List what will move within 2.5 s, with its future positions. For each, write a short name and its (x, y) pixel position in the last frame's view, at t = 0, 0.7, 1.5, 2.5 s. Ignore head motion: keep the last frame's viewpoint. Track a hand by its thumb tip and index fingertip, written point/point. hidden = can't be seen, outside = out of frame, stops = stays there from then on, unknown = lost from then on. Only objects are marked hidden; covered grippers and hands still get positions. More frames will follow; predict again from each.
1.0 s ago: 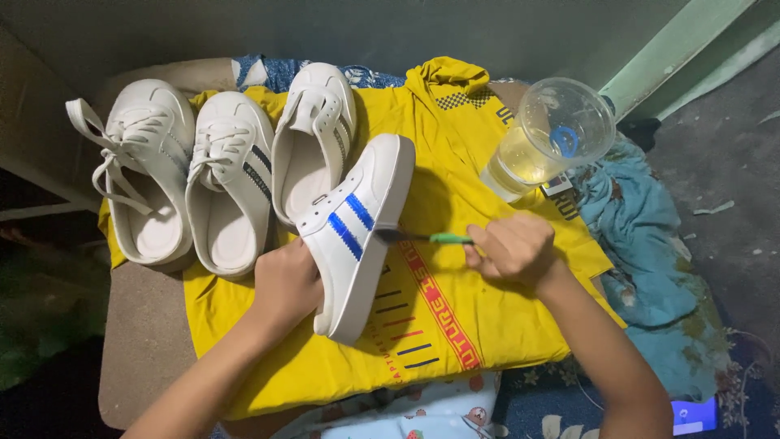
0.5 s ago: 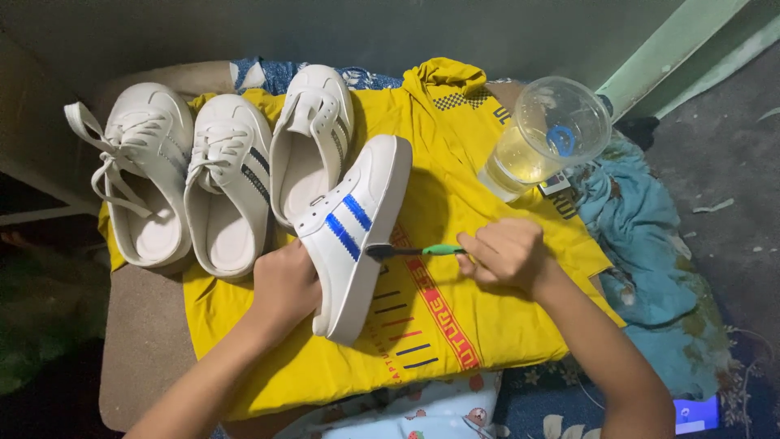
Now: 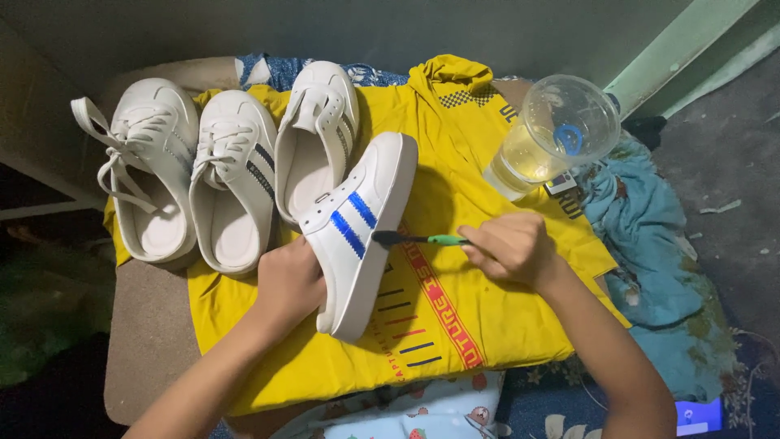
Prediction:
green and black toothbrush: (433, 239) (447, 215) (440, 227) (425, 272)
right hand: (469, 247)/(462, 230) (473, 234)/(474, 213) (470, 241)/(471, 223) (463, 274)/(459, 254)

